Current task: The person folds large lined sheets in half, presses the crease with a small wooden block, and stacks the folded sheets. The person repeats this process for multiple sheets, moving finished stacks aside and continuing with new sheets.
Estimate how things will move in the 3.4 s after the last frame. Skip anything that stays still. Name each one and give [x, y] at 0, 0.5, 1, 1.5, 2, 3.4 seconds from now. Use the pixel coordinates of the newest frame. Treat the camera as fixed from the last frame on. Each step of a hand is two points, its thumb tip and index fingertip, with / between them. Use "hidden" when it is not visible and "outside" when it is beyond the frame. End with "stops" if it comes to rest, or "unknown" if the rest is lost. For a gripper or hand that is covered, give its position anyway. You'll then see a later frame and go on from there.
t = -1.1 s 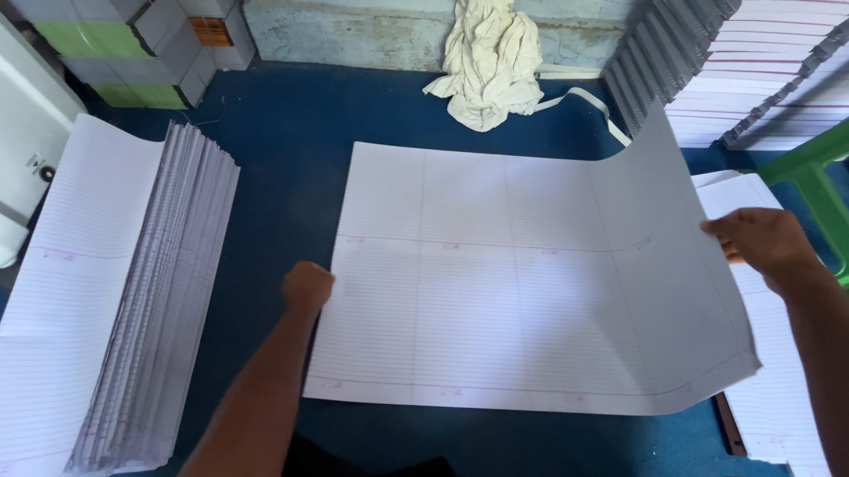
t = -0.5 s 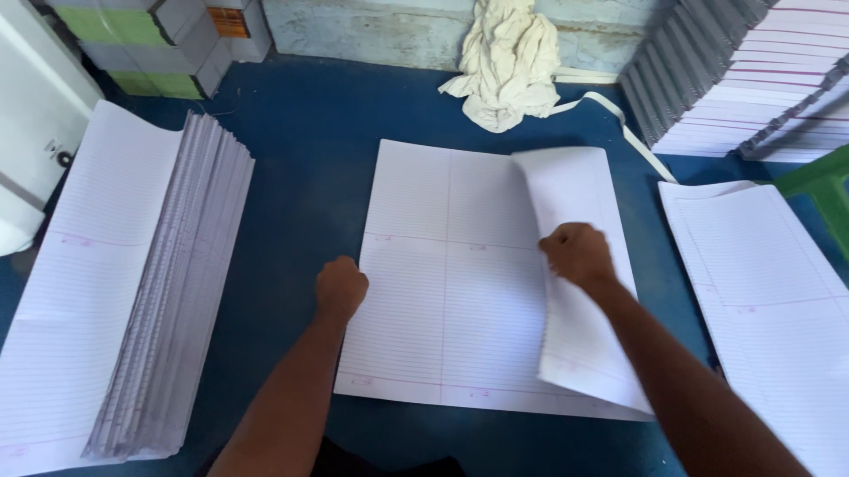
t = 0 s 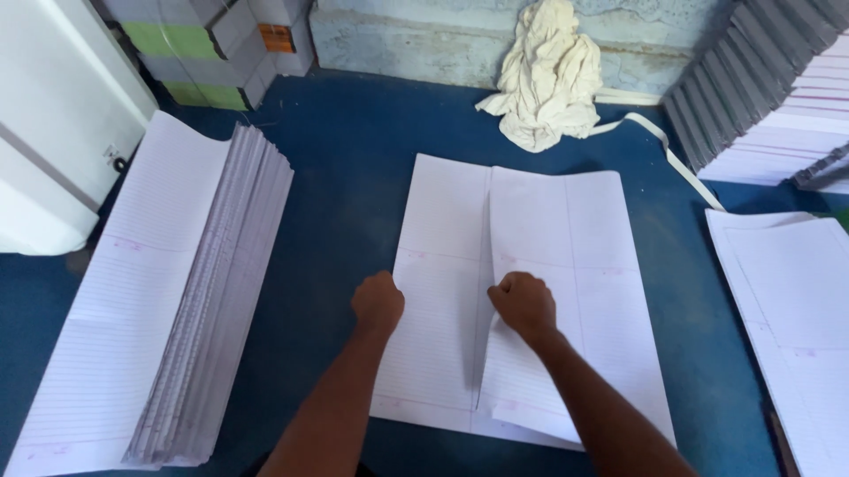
large lined paper sheets: [528, 294] [506, 284] [504, 295] [503, 295] [502, 296] [491, 298]
left hand: [389, 290]/[388, 288] [399, 286]/[390, 283] [422, 288]/[401, 290] [420, 291]/[401, 292] [414, 291]/[400, 285] [398, 288]/[388, 289]
right hand: [495, 292]/[503, 303] [433, 290]/[440, 300] [417, 292]/[424, 313] [415, 299]/[420, 309] [558, 303]/[563, 283] [581, 322]/[602, 320]

